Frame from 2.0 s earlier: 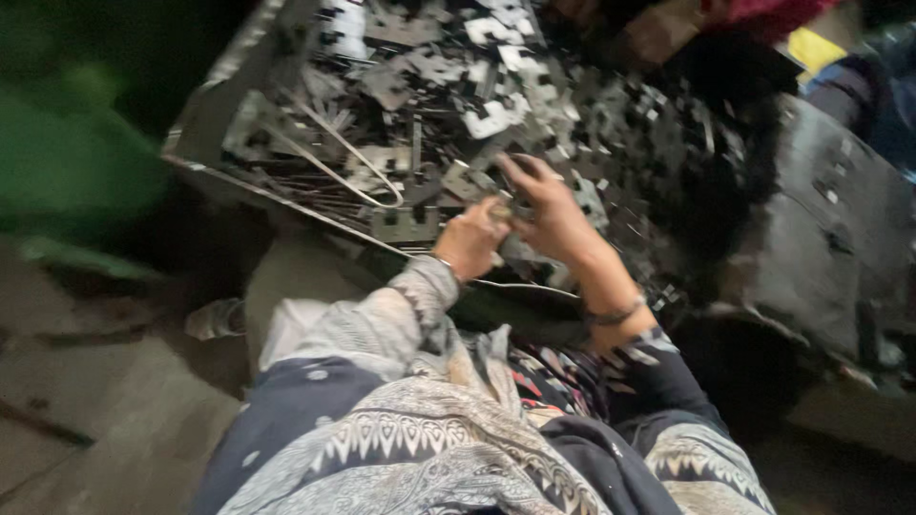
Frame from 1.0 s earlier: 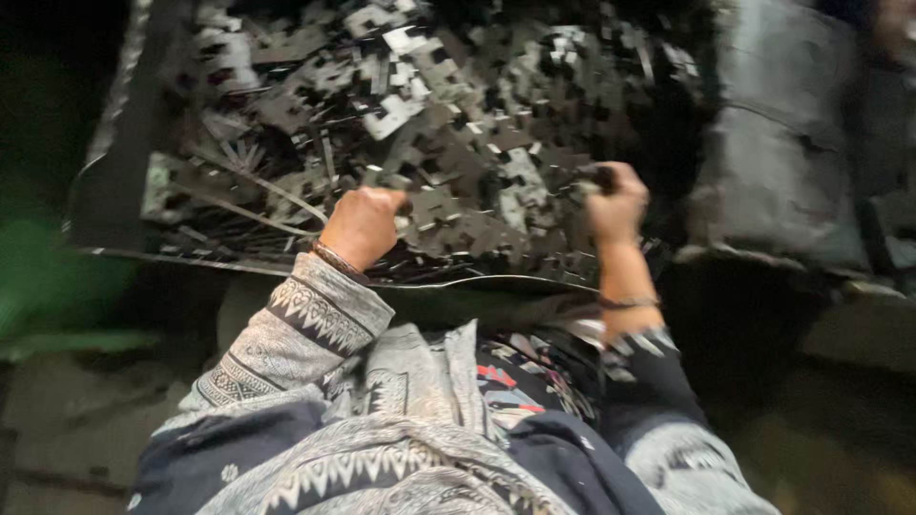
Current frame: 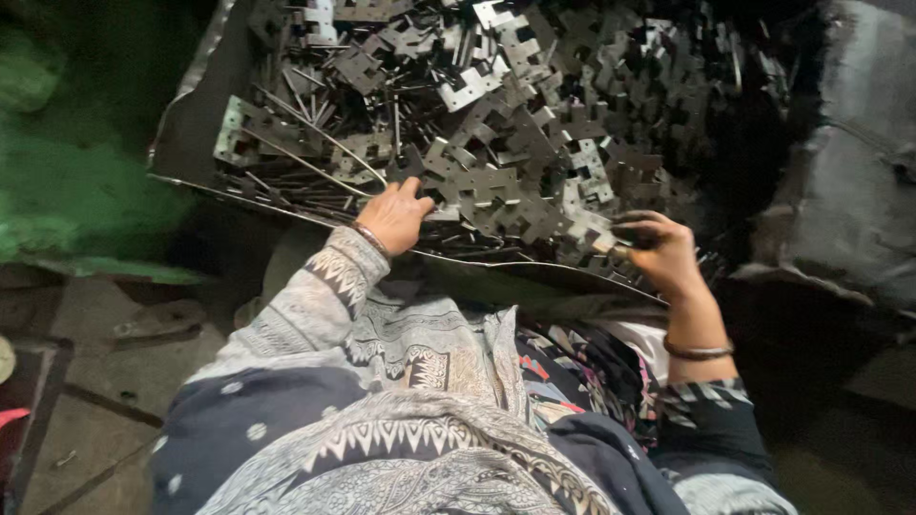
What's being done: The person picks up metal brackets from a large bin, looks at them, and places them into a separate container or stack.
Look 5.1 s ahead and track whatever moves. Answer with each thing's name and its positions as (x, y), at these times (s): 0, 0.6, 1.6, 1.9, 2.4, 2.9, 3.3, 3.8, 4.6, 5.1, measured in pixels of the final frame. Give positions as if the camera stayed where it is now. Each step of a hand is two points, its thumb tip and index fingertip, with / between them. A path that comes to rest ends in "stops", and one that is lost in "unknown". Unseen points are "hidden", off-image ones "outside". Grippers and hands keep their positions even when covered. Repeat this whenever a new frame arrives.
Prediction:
notched metal hinge leaf: (591, 232) (649, 219) (644, 176) (860, 204) (868, 202) (868, 202) (868, 202) (868, 202) hidden hidden
notched metal hinge leaf: (419, 186) (416, 192) (637, 172) (854, 203) (862, 202) (862, 202) (862, 202) (862, 202) hidden hidden
notched metal hinge leaf: hidden hidden hidden hidden (451, 153) (438, 210) (382, 161) (522, 211) (859, 201) (855, 189)
notched metal hinge leaf: hidden hidden hidden hidden hidden (678, 170) (660, 187) (548, 203) (868, 202) (862, 189)
left hand: (411, 220)/(426, 210) (420, 223)/(414, 218) (471, 236)/(488, 188) (437, 221)/(456, 205) (443, 137)/(443, 141) (427, 238)/(418, 231) (377, 143)/(388, 129) (534, 246)/(527, 206) (390, 242)/(388, 224) (360, 157)/(362, 100)
right hand: (617, 250)/(617, 225) (660, 212)/(670, 203) (626, 209)/(623, 178) (830, 230)/(874, 198) (646, 176)/(647, 147) (670, 186)/(690, 149) (649, 207)/(664, 174) (557, 237)/(560, 186) (823, 216)/(864, 171) (601, 207)/(587, 156)

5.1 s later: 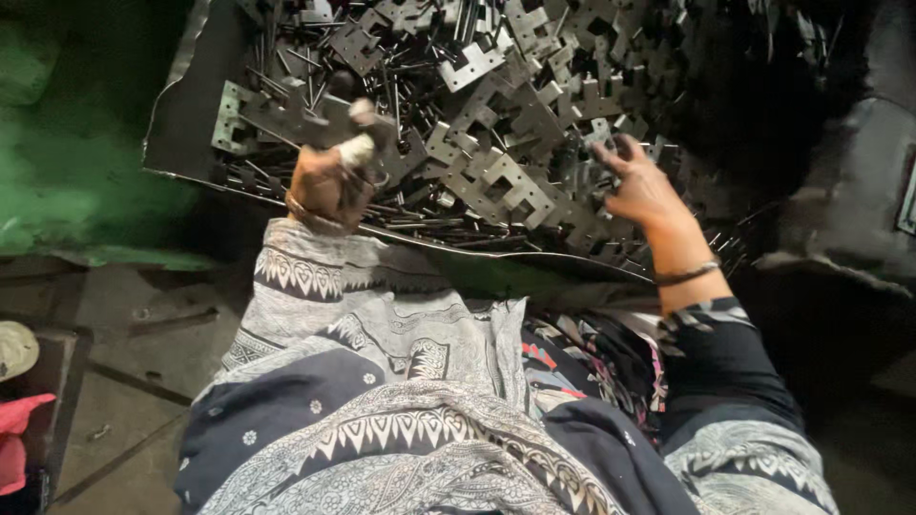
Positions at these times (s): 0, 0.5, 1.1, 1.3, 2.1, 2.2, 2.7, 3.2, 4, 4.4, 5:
notched metal hinge leaf: (348, 132) (425, 176) (373, 159) (400, 167) (649, 184) (733, 173) (869, 190) (869, 190) hidden hidden hidden
notched metal hinge leaf: (601, 150) (594, 144) (639, 161) (626, 188) (658, 182) (745, 172) (878, 192) (878, 192) hidden hidden hidden
notched metal hinge leaf: hidden hidden hidden hidden hidden hidden (495, 192) (291, 130) (387, 193) (399, 205) (430, 187)
notched metal hinge leaf: hidden hidden hidden hidden hidden hidden hidden (617, 140) (594, 182) (623, 179) (531, 181)
left hand: (347, 149)/(348, 87) (418, 193)/(411, 184) (392, 159)/(396, 143) (413, 159)/(425, 145) (482, 199)/(461, 180) (471, 196)/(466, 177) (493, 199)/(504, 180) (323, 108)/(331, 96) (388, 221)/(394, 204) (393, 229)/(400, 213) (421, 168)/(440, 159)
right hand: (611, 196)/(598, 141) (592, 172)/(589, 144) (662, 181)/(645, 158) (627, 185)/(637, 171) (664, 207)/(669, 175) (737, 190)/(764, 159) (765, 166)/(788, 145) (605, 164)/(615, 153) (614, 181)/(623, 161) (641, 183)/(649, 179) (543, 202)/(544, 148)

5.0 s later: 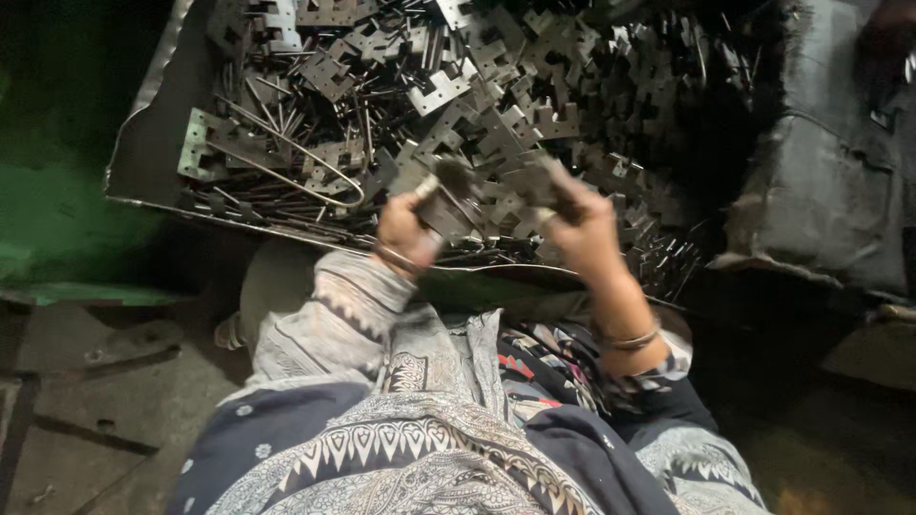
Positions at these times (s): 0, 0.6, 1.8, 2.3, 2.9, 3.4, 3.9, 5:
notched metal hinge leaf: (434, 197) (831, 169) (842, 217) (842, 217) hidden hidden hidden hidden
notched metal hinge leaf: (532, 193) (840, 170) (848, 218) (848, 218) hidden hidden hidden hidden
notched metal hinge leaf: hidden hidden (401, 177) (371, 158) (543, 207) (825, 194) stops
notched metal hinge leaf: hidden hidden (639, 201) (635, 212) (571, 195) (834, 195) stops
notched metal hinge leaf: hidden hidden hidden hidden hidden (445, 168) (366, 123) (376, 177)
notched metal hinge leaf: hidden hidden hidden hidden hidden hidden (595, 219) (620, 208)
left hand: (423, 179)/(442, 171) (454, 228)/(473, 218) (397, 191)/(397, 173) (391, 165)/(380, 139) (533, 238)/(525, 208) (459, 200)/(440, 183) (298, 90)/(344, 89) (374, 159)/(385, 139)
right hand: (541, 213)/(543, 163) (812, 196)/(838, 171) (662, 207)/(665, 204) (644, 219)/(656, 205) (582, 224)/(585, 199) (785, 206)/(810, 185) (587, 247)/(591, 205) (618, 221)/(627, 186)

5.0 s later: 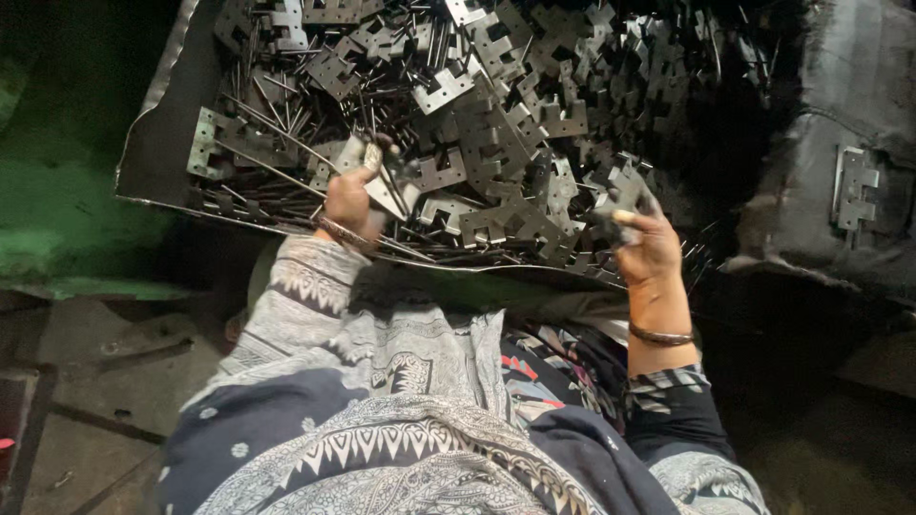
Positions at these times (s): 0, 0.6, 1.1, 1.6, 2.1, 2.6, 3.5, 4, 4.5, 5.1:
notched metal hinge leaf: (375, 177) (602, 208) (828, 191) hidden hidden hidden hidden hidden hidden hidden
notched metal hinge leaf: (623, 200) (611, 204) (836, 191) hidden hidden hidden hidden hidden hidden hidden
notched metal hinge leaf: hidden hidden hidden (403, 142) (429, 175) hidden hidden hidden hidden hidden
notched metal hinge leaf: hidden hidden hidden (632, 186) (646, 192) (617, 216) (608, 220) (628, 218) (627, 198) (584, 180)
notched metal hinge leaf: hidden hidden hidden hidden hidden (368, 123) (403, 161) (383, 148) (349, 143) (551, 207)
left hand: (373, 159)/(383, 138) (498, 204)/(489, 180) (412, 176)/(415, 157) (405, 133)/(400, 132) (385, 140)/(397, 162) (376, 141)/(371, 118) (401, 180)/(399, 166) (396, 162)/(374, 152) (361, 127)/(363, 120) (527, 211)/(528, 180)
right hand: (621, 214)/(629, 178) (620, 206)/(612, 185) (809, 194)/(840, 168) (633, 197)/(643, 182) (669, 200)/(685, 187) (644, 207)/(655, 198) (623, 214)/(635, 202) (649, 208)/(659, 197) (632, 200)/(645, 168) (601, 221)/(594, 189)

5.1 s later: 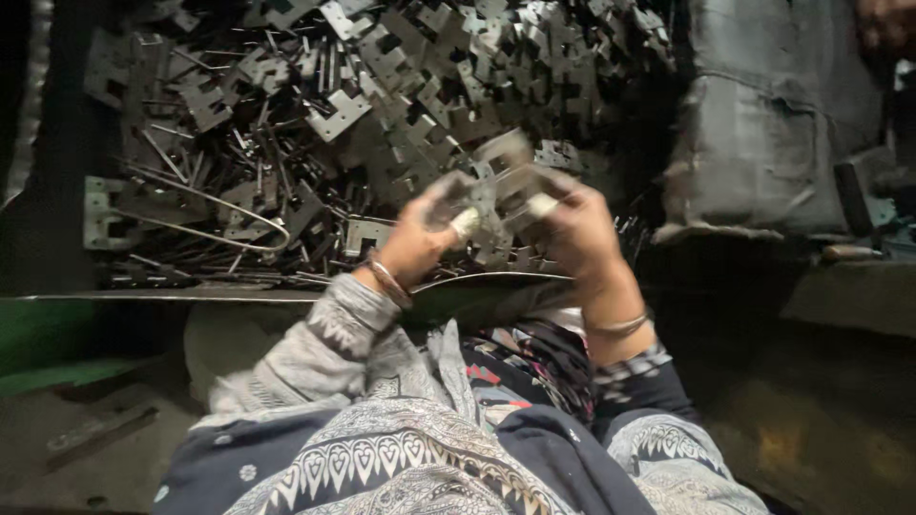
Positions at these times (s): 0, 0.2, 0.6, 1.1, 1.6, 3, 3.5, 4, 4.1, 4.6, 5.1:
notched metal hinge leaf: (512, 169) (789, 130) (766, 163) hidden hidden hidden hidden hidden hidden hidden hidden
notched metal hinge leaf: (484, 200) (781, 132) (757, 163) hidden hidden hidden hidden hidden hidden hidden hidden
notched metal hinge leaf: hidden hidden hidden (346, 151) (300, 164) (771, 182) (771, 182) (771, 182) hidden hidden hidden
notched metal hinge leaf: hidden hidden hidden (547, 152) (572, 166) (779, 183) (779, 183) (779, 183) hidden hidden hidden
notched metal hinge leaf: hidden hidden hidden hidden hidden hidden (323, 169) (382, 193) (382, 191) (382, 187) (301, 163)
notched metal hinge leaf: hidden hidden hidden hidden hidden hidden hidden (572, 183) (556, 197) (547, 220) (537, 219)
left hand: (458, 208)/(458, 176) (422, 214)/(409, 188) (418, 206)/(408, 193) (373, 174)/(363, 156) (325, 172)/(316, 173) (385, 153)/(386, 120) (355, 186)/(355, 161) (383, 178)/(397, 172) (384, 178)/(395, 173) (384, 182)/(388, 179) (346, 153)/(337, 129)
right hand: (535, 207)/(525, 176) (773, 154)/(816, 131) (609, 173)/(600, 150) (528, 192)/(526, 154) (592, 172)/(595, 157) (550, 183)/(550, 137) (557, 173)/(558, 140) (583, 191)/(579, 171) (595, 196)/(592, 182) (549, 248)/(561, 231) (530, 241)/(560, 194)

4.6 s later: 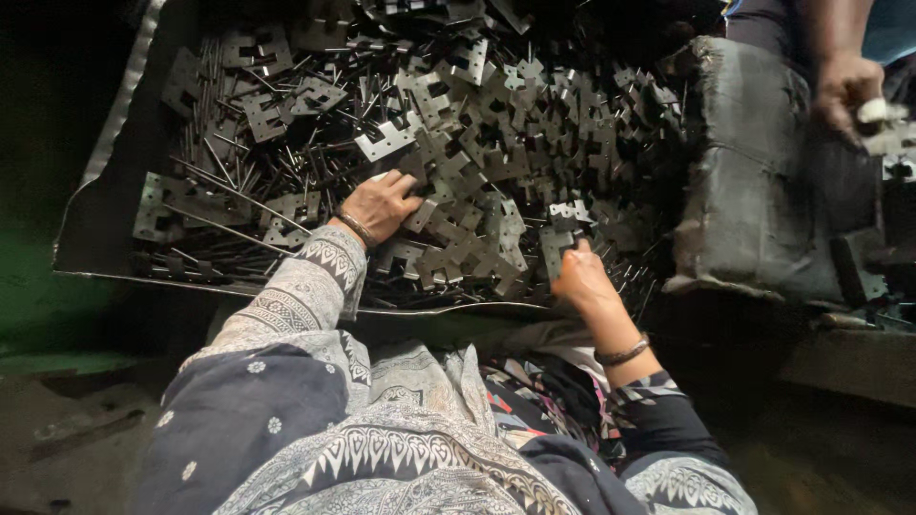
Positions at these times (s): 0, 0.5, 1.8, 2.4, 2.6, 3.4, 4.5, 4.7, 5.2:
notched metal hinge leaf: (415, 207) (347, 181) (726, 194) (732, 216) stops
notched metal hinge leaf: (560, 250) (549, 249) (733, 194) (740, 216) stops
notched metal hinge leaf: hidden hidden hidden (345, 169) (387, 195) (357, 217) (343, 211) (312, 206) (429, 278)
notched metal hinge leaf: hidden hidden hidden hidden (552, 220) (581, 250) (585, 257) (560, 257) (446, 282)
left hand: (406, 207)/(410, 204) (376, 177)/(369, 155) (424, 218)/(420, 203) (372, 186)/(374, 173) (378, 209)/(374, 196) (351, 221)/(354, 210) (354, 217)/(341, 199) (317, 188)/(317, 172) (435, 284)/(440, 259)
right hand: (556, 280)/(568, 264) (539, 271)/(569, 229) (715, 214)/(744, 173) (539, 237)/(552, 227) (551, 223)/(554, 206) (594, 248)/(595, 232) (600, 246)/(590, 236) (580, 241)/(574, 229) (459, 293)/(451, 258)

